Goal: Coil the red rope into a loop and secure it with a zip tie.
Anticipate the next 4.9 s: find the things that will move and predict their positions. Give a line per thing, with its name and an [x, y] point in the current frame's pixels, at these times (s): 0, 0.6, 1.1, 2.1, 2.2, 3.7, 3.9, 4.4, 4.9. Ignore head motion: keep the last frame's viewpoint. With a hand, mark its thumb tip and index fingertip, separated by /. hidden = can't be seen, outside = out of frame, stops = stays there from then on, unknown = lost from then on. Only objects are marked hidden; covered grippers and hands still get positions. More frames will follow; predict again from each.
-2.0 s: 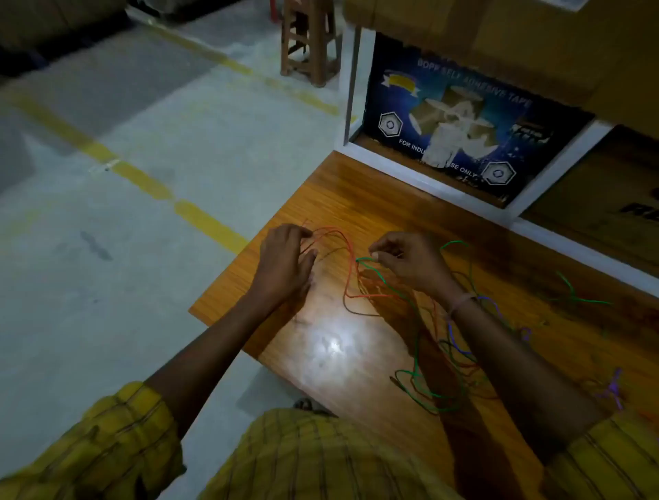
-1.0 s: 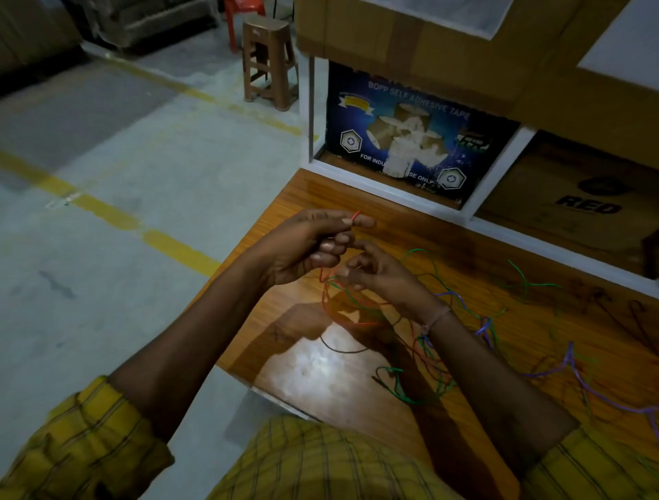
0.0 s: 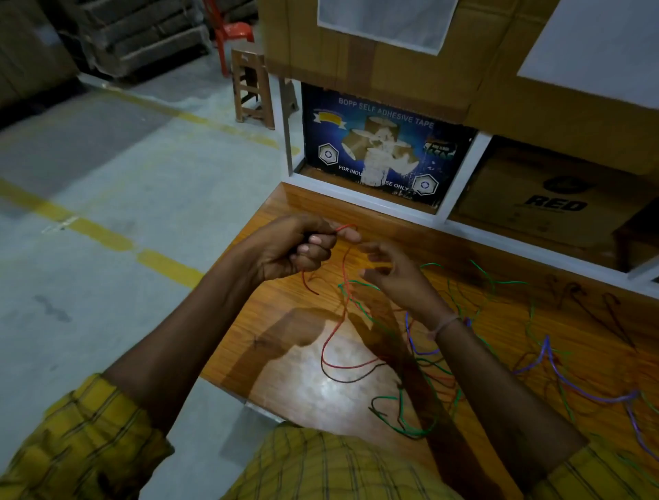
red rope: [344, 283] [348, 245] [323, 257] [370, 234] [375, 218] [408, 251] [397, 254] [412, 252] [416, 255]
left hand: [330, 232]/[353, 238] [336, 208]/[359, 210] [342, 170]/[341, 147] [366, 230]/[398, 237] [371, 212]/[405, 215] [406, 252]/[431, 266] [401, 243]/[430, 251] [417, 229]/[425, 225] [420, 253]/[419, 258]
right hand: [359, 273]/[361, 254] [343, 258]/[341, 256] [342, 331]/[338, 326] [396, 240]/[390, 270] [396, 249]/[383, 288] [478, 245]/[473, 247] [443, 258]/[435, 274] [394, 350]/[401, 335] [483, 278]/[464, 284]

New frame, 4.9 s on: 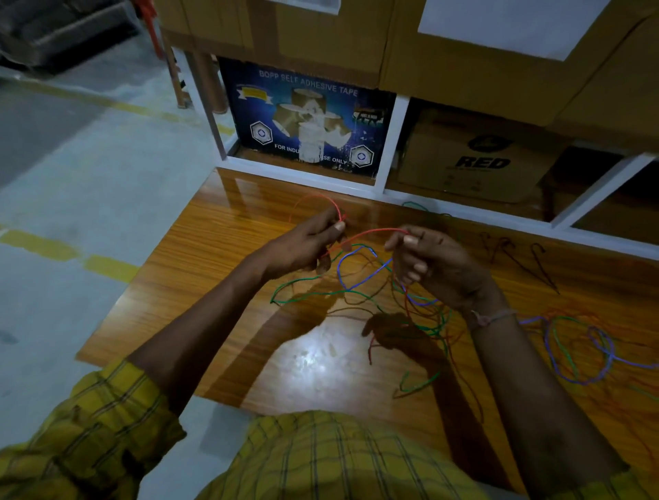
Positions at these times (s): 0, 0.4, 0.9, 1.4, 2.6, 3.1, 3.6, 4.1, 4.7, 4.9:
red rope: [338, 227] [348, 246] [363, 218] [396, 237] [411, 229] [440, 248] [414, 242] [412, 221] [437, 270] [432, 260]
left hand: [343, 225]/[346, 229] [349, 227]/[373, 237] [363, 192]/[375, 195] [398, 229]/[400, 233] [412, 208]/[414, 207] [440, 239]/[440, 245] [423, 227]/[456, 231] [412, 201]/[418, 198] [448, 257]/[465, 261] [451, 248]/[477, 252]
right hand: [400, 242]/[383, 250] [389, 222]/[390, 241] [371, 326]/[371, 312] [472, 237]/[448, 252] [458, 310]/[453, 308] [519, 227]/[504, 238] [450, 247]/[451, 271] [457, 318]/[466, 317] [493, 198]/[484, 212] [460, 232]/[459, 251]

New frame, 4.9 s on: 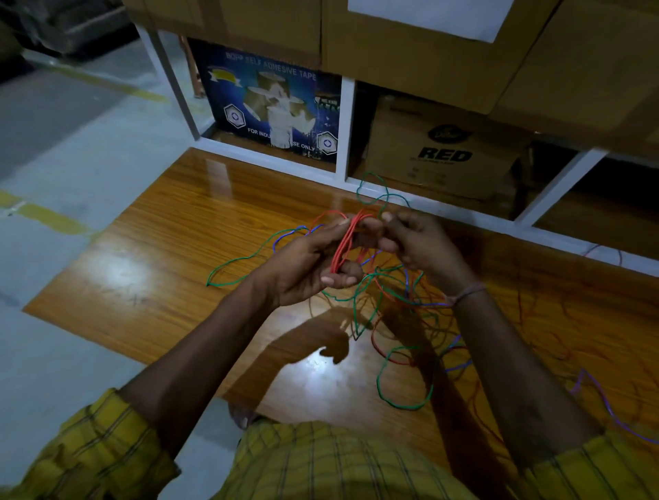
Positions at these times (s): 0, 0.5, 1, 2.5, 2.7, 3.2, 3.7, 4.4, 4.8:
red rope: [346, 239] [335, 215] [353, 225] [334, 228] [342, 252] [328, 240] [309, 217] [324, 231] [335, 258]
left hand: [350, 224]/[381, 231] [333, 195]/[352, 190] [360, 224]/[368, 223] [335, 217]/[344, 215] [348, 235]/[356, 239] [326, 225]/[359, 230] [299, 195]/[315, 193] [328, 219]/[335, 222] [347, 240]/[363, 256]
right hand: [385, 215]/[383, 234] [352, 317]/[358, 322] [428, 208]/[416, 224] [406, 277]/[382, 275] [410, 209]/[396, 229] [365, 241]/[366, 267] [369, 306]/[373, 314] [398, 244]/[392, 249] [384, 208]/[389, 219]

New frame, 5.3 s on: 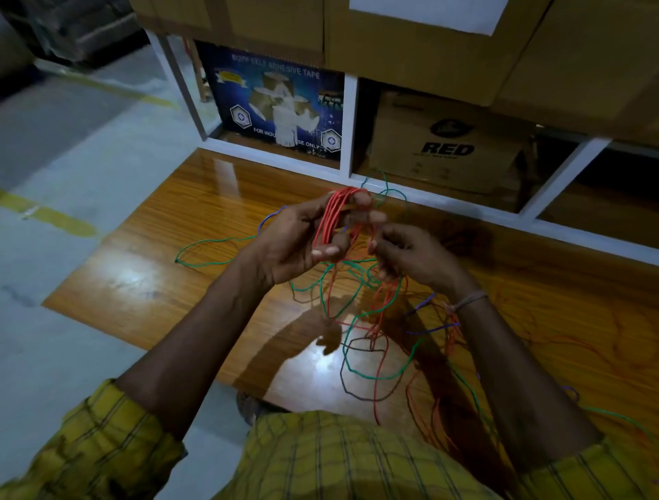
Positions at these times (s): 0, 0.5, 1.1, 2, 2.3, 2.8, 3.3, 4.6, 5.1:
red rope: [335, 218] [337, 194] [328, 197] [338, 216] [334, 199] [317, 208] [346, 257] [360, 207] [364, 202]
left hand: [336, 198]/[368, 206] [327, 168]/[351, 169] [337, 195]/[335, 195] [336, 188]/[377, 200] [322, 169]/[352, 168] [325, 193]/[334, 196] [353, 234]/[372, 256] [341, 174]/[366, 182] [346, 168]/[366, 178]
right hand: [373, 243]/[376, 254] [372, 295]/[363, 291] [394, 255]/[393, 239] [383, 232]/[380, 248] [355, 272]/[341, 262] [381, 232]/[371, 236] [412, 181]/[410, 195] [383, 257]/[373, 247] [394, 242]/[387, 238]

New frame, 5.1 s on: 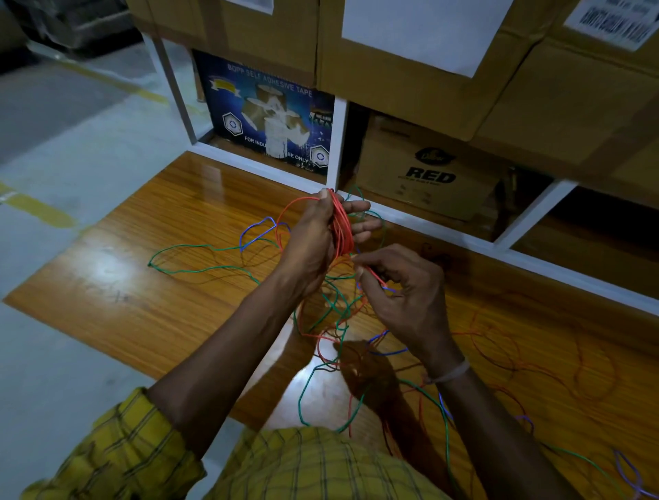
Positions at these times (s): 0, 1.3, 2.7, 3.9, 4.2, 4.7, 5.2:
red rope: [341, 225] [348, 272] [356, 267] [384, 280] [378, 272] [375, 273] [381, 289]
black zip tie: hidden hidden hidden [418, 268] [410, 272] [412, 268] [398, 280]
left hand: [326, 190]/[345, 200] [351, 232]/[351, 273] [350, 221]/[343, 242] [372, 252]/[371, 260] [364, 247]/[362, 255] [361, 247]/[360, 253] [369, 258]/[366, 264]
right hand: [366, 266]/[360, 262] [389, 258]/[366, 229] [371, 248]/[384, 259] [427, 253]/[429, 256] [424, 248]/[424, 260] [415, 242]/[415, 243] [414, 282]/[409, 276]

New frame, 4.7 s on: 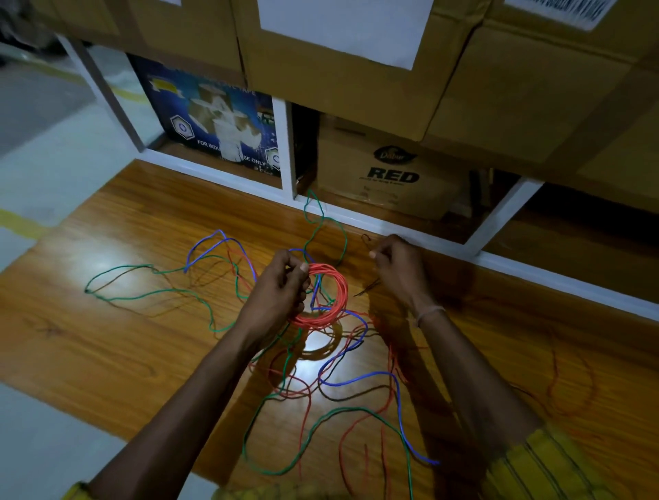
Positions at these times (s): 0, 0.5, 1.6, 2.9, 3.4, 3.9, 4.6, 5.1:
red rope: [320, 295] [324, 314] [329, 332] [343, 324] stops
black zip tie: [371, 280] [336, 309] [339, 300] [350, 284] stops
left hand: [304, 266]/[303, 274] [312, 279]/[306, 288] [330, 288]/[332, 292] [344, 281]/[342, 281] [341, 277]/[338, 280] [344, 281]/[340, 279] stops
right hand: [373, 253]/[373, 254] [354, 310]/[346, 305] [356, 305]/[360, 296] [359, 283]/[361, 278] [360, 286]/[359, 282] stops

